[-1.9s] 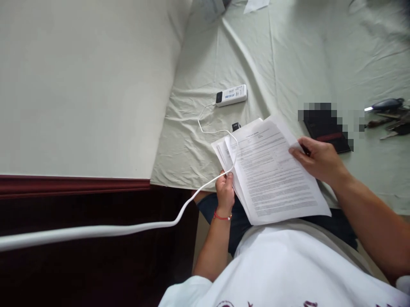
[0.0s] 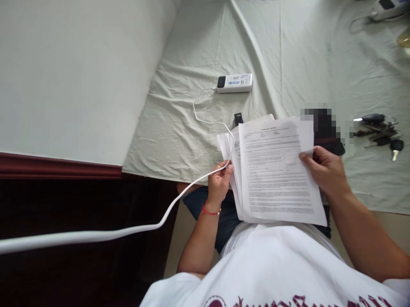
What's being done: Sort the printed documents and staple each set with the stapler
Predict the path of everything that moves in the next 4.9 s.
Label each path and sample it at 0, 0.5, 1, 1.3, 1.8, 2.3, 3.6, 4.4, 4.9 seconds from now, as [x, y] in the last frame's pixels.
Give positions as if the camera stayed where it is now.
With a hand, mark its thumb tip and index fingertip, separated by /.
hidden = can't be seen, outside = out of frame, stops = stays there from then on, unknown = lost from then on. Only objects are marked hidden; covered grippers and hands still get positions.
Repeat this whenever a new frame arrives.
stack of printed documents: [277, 171] [277, 171] [271, 174] [269, 174] [272, 175] [273, 165] [263, 160] [262, 161] [266, 162]
left hand: [231, 165]/[231, 162] [216, 157]/[227, 168] [210, 156]/[223, 156] [210, 156]/[221, 153] [209, 156]/[220, 153] [216, 157]/[228, 165] [221, 159]/[225, 160] [223, 165]/[219, 158] [226, 164]/[207, 153]
right hand: [300, 155]/[303, 159] [298, 156]/[302, 160] [287, 158]/[289, 149] [285, 162]/[283, 158] [289, 164]/[287, 163] [291, 157]/[292, 155] [292, 149]/[292, 146] [289, 149]/[289, 146] [292, 148]/[293, 145]

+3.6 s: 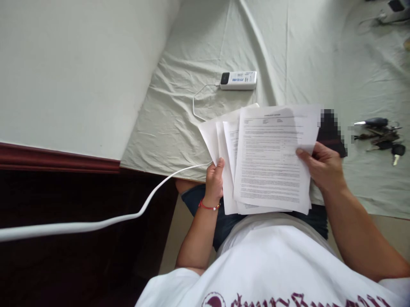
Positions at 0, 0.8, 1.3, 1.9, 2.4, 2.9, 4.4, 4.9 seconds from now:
stack of printed documents: [266, 159] [264, 161] [269, 162] [264, 161] [269, 163] [269, 163] [251, 156] [254, 158]
left hand: [223, 157]/[227, 158] [225, 164]/[221, 156] [228, 162]/[209, 150] [230, 161]/[225, 165] [225, 160]/[223, 163] [225, 159]/[225, 165] [219, 156]/[226, 159] [227, 159]/[220, 155]
right hand: [295, 150]/[295, 146] [293, 150]/[292, 147] [296, 149]/[297, 145] [292, 150]/[293, 146] [296, 152]/[295, 152] [300, 151]/[300, 145] [283, 157]/[285, 153] [285, 158]/[283, 152]

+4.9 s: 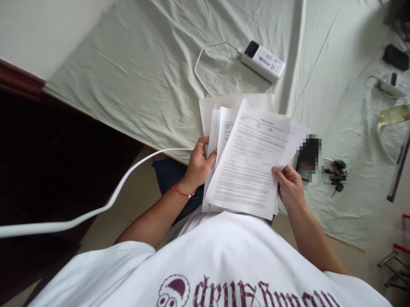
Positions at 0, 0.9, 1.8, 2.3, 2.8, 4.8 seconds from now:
stack of printed documents: [247, 159] [254, 163] [264, 158] [248, 158] [242, 160] [261, 165]
left hand: [223, 150]/[215, 141] [227, 152]/[231, 149] [220, 148]/[217, 130] [223, 153]/[207, 125] [231, 159]/[227, 147] [247, 174]/[248, 167]
right hand: [273, 169]/[272, 162] [281, 167]/[281, 163] [298, 163]/[301, 160] [286, 156]/[286, 155] [272, 155]/[278, 142] [286, 167]/[280, 161]

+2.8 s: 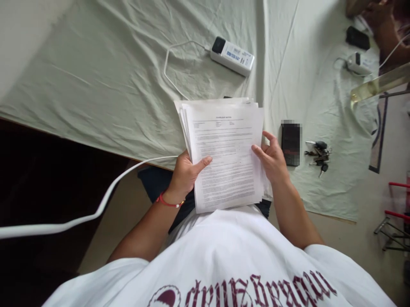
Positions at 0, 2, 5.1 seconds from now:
stack of printed documents: [225, 156] [243, 158] [251, 143]
left hand: [212, 156]/[209, 146] [228, 169]/[231, 162] [232, 178]/[234, 167]
right hand: [253, 146]/[259, 133] [267, 156]/[262, 151] [266, 165]/[261, 152]

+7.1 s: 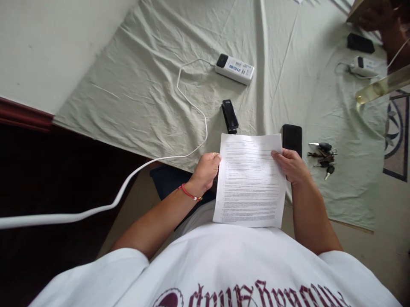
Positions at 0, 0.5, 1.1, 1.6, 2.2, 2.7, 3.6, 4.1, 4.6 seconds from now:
stack of printed documents: [250, 179] [251, 168] [246, 171] [245, 171] [242, 169] [241, 167] [244, 178] [227, 143] [227, 147]
left hand: [225, 155]/[223, 162] [226, 147]/[229, 153] [224, 147]/[227, 153] [222, 148]/[222, 154] [220, 148]/[218, 154] [234, 155]/[231, 163] [221, 178]/[230, 182] [191, 198]/[195, 196] [180, 181]/[186, 175]
right hand: [269, 153]/[269, 156] [272, 147]/[271, 150] [235, 128]/[238, 110] [232, 116]/[230, 113] [207, 103]/[209, 97] [208, 105]/[208, 103] [284, 158]/[279, 157] [251, 139]/[256, 140] [250, 140]/[256, 144]

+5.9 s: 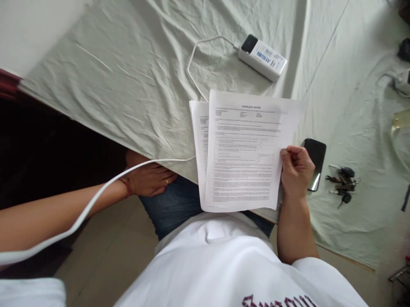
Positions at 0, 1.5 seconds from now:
stack of printed documents: [245, 152] [243, 160]
left hand: [166, 185]/[176, 177] [205, 171]/[210, 171]
right hand: [282, 150]/[284, 150] [276, 154]/[276, 153]

